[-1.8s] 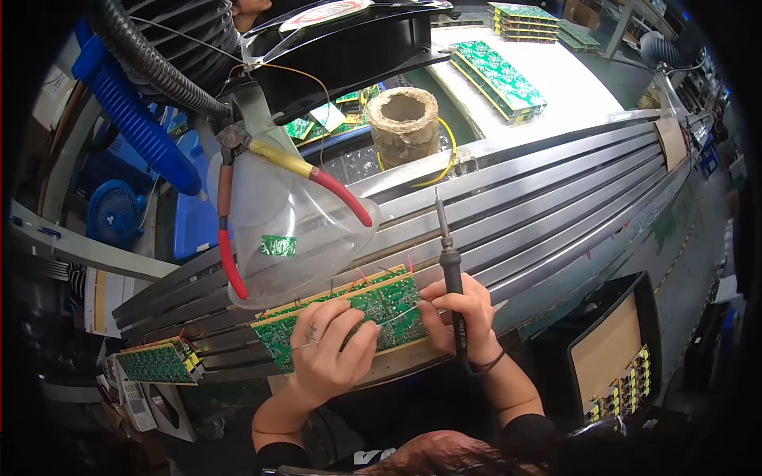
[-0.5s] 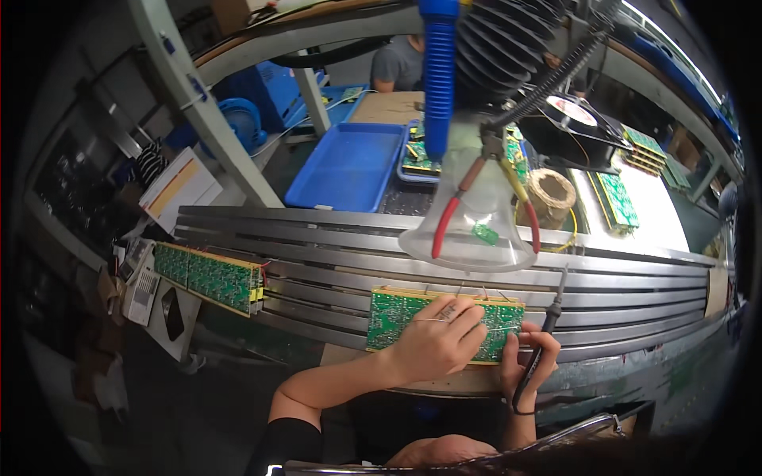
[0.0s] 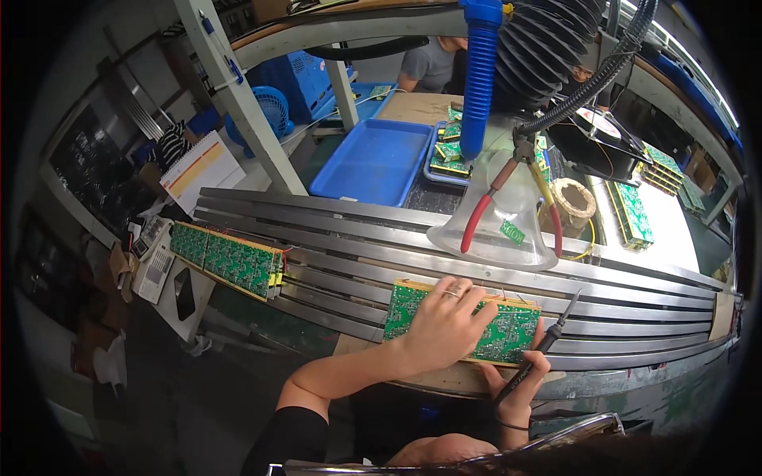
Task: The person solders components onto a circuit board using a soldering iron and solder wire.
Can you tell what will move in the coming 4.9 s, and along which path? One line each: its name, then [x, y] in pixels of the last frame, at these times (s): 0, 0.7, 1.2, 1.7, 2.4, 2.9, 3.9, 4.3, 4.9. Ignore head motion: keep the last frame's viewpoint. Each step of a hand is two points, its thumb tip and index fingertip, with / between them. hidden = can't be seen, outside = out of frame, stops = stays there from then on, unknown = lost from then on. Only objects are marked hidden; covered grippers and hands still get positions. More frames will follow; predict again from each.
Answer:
black soldering iron: [547, 343] [555, 349] [586, 255] [596, 362] [553, 384] [547, 381] [587, 357] [604, 263] [579, 350]
thin solder wire: [499, 313] [517, 330] [530, 355] [500, 330] [490, 332] [491, 331] [496, 320] [499, 323] [501, 325]
left hand: [478, 316]/[484, 307] [496, 329]/[510, 325] [506, 339]/[532, 348] [486, 328]/[487, 334] [475, 331]/[482, 333] [478, 329]/[483, 331] [477, 317]/[485, 321] [489, 322]/[494, 324] [491, 325]/[495, 324]
right hand: [479, 365]/[523, 355] [510, 370]/[535, 358] [575, 261]/[578, 240] [594, 376]/[602, 352] [540, 394]/[547, 379] [536, 393]/[544, 377] [577, 371]/[585, 351] [595, 273]/[596, 256] [576, 359]/[576, 343]

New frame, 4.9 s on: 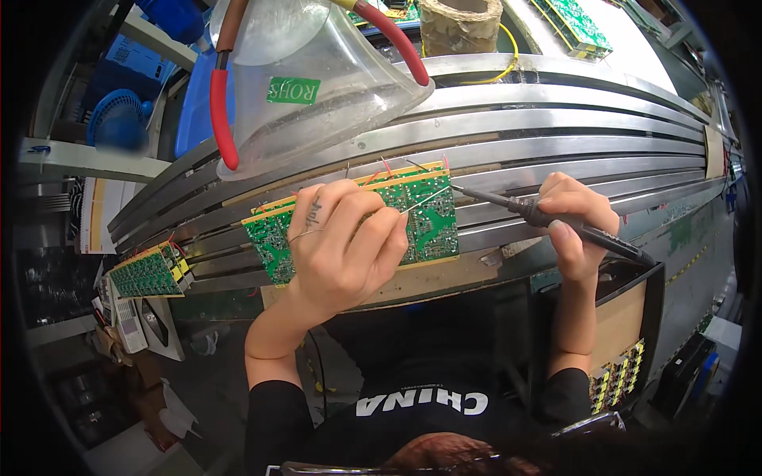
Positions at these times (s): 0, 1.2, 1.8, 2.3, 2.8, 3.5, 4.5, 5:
black soldering iron: [545, 218] [527, 297] [527, 295] [532, 284] [537, 293] [498, 288] stops
thin solder wire: [407, 211] [401, 248] [420, 247] [421, 249] [391, 229] [383, 245] [389, 246] [368, 212]
left hand: [395, 214]/[394, 215] [380, 249]/[385, 250] [400, 244]/[398, 252] [405, 246]/[402, 254] [357, 237]/[357, 241] [364, 242]/[360, 248] [373, 240]/[365, 248] [337, 222]/[337, 226]
right hand: [544, 231]/[536, 208] [525, 318]/[521, 294] [529, 313]/[525, 291] [533, 300]/[525, 278] [529, 314]/[523, 289] [498, 308]/[489, 286] [495, 309]/[487, 284] [491, 320]/[486, 296]

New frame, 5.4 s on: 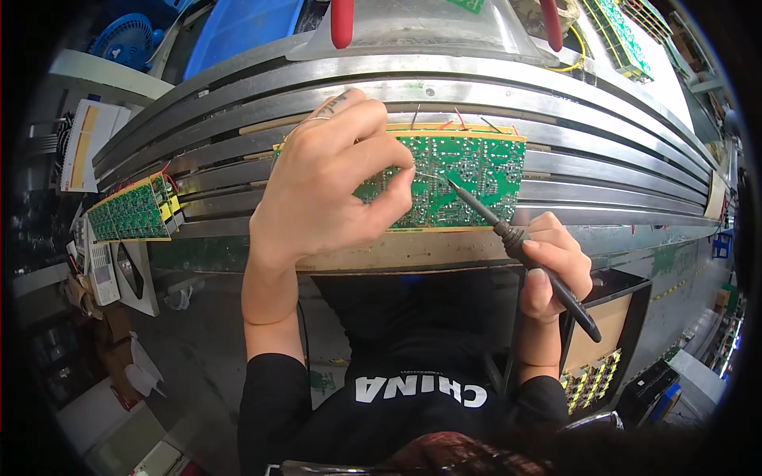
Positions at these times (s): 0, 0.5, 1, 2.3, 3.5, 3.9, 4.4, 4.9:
black soldering iron: [524, 251] [512, 260] [508, 266] [513, 273] [533, 255] [560, 249] [574, 238] [569, 226]
thin solder wire: [418, 173] [421, 176] [426, 177] [435, 163] [422, 146] [337, 164] [366, 160] [472, 155]
left hand: [394, 174]/[401, 174] [394, 172]/[400, 175] [398, 173]/[402, 177] [403, 167]/[411, 173] [385, 152]/[394, 148] [338, 160]/[336, 159] [361, 155]/[361, 155] [448, 162]/[455, 160]
right hand: [518, 272]/[514, 249] [497, 280]/[498, 259] [491, 281]/[494, 259] [500, 292]/[505, 268] [540, 279]/[531, 246] [562, 274]/[559, 238] [574, 258]/[571, 221] [567, 244]/[561, 205]

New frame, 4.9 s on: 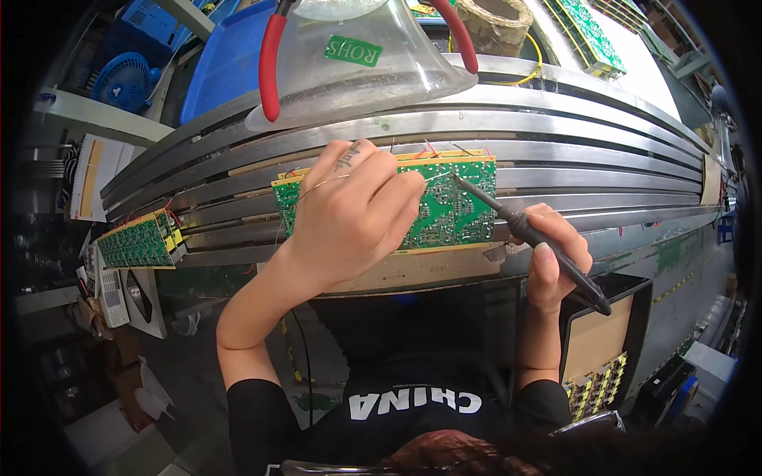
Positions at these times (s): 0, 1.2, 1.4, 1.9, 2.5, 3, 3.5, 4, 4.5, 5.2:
black soldering iron: [532, 238] [559, 76] [556, 221] [479, 266] [487, 263] [483, 280] [465, 301] [461, 295] [474, 295] [492, 295]
thin solder wire: [427, 181] [358, 174] [359, 189] [365, 192] [372, 196] [344, 213] [358, 238] [364, 239] [367, 244] [387, 237]
left hand: [407, 190]/[410, 188] [330, 177]/[335, 177] [341, 191]/[344, 193] unknown
right hand: [532, 256]/[523, 218] [549, 79]/[549, 56] [569, 240]/[558, 204] [487, 290]/[475, 256] [496, 289]/[484, 252] [490, 307]/[482, 271] [462, 321]/[457, 296] [457, 316]/[452, 293] unknown

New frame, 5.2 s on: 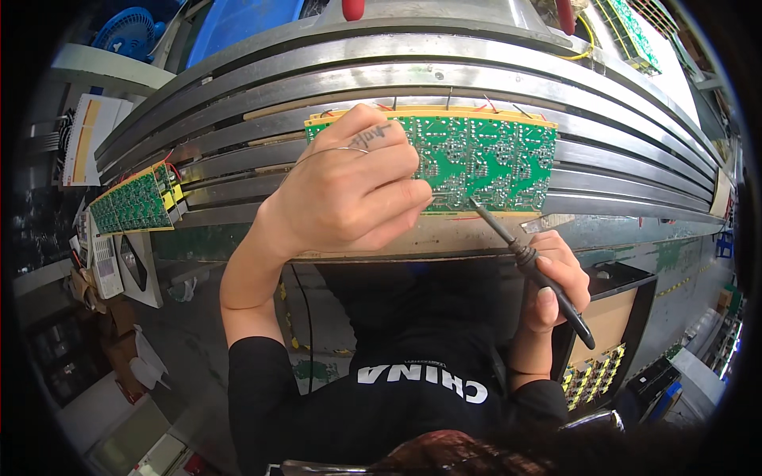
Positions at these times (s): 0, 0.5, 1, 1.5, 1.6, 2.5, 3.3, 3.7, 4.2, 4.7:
black soldering iron: [535, 269] [537, 261] [539, 253] [599, 232] [659, 190] [545, 248] [540, 260] [569, 247] [566, 237] [559, 234]
thin solder wire: [435, 196] [435, 198] [439, 197] [422, 139] [422, 127] [436, 195] [434, 192] [336, 182] [359, 164] [380, 149]
green circuit board panel: [431, 164] [431, 164] [431, 164] [431, 164] [431, 164] [431, 164] [431, 164] [431, 164] [480, 159] [482, 150]
left hand: [408, 189]/[405, 199] [413, 192]/[409, 197] [416, 189]/[422, 195] [397, 149]/[400, 151] [401, 138]/[404, 137] [410, 190]/[409, 198] [408, 188]/[406, 195] [344, 185]/[338, 191] [381, 205]/[380, 206] [343, 142]/[355, 147]

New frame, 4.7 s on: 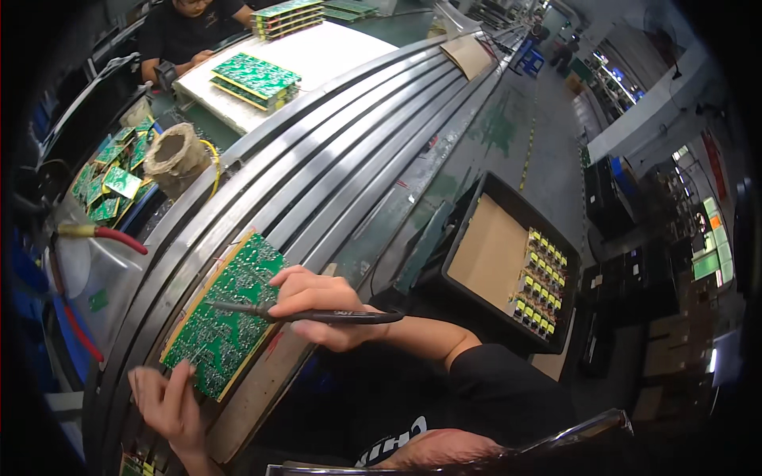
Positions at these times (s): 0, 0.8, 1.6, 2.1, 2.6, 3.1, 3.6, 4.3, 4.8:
black soldering iron: [298, 315] [268, 182] [257, 351] [255, 366] [255, 370] [249, 166] [283, 143] [250, 149] [230, 160]
thin solder wire: [190, 368] [203, 358] [211, 364] [216, 361] [215, 357] [181, 351] [180, 353] [172, 351] [170, 355]
left hand: [173, 381]/[178, 379] [195, 364]/[195, 365] [205, 370]/[202, 372] [207, 368]/[208, 368] [204, 365]/[204, 364] [182, 354]/[176, 351] [179, 355]/[172, 357] [173, 352]/[170, 358] [169, 357]/[166, 362]
right hand: [300, 329]/[274, 313] [291, 188]/[270, 168] [306, 351]/[290, 339] [301, 368]/[287, 355] [302, 375]/[287, 358] [279, 169]/[248, 147] [276, 130]/[265, 135] [242, 163]/[248, 149] [406, 201]/[360, 196]

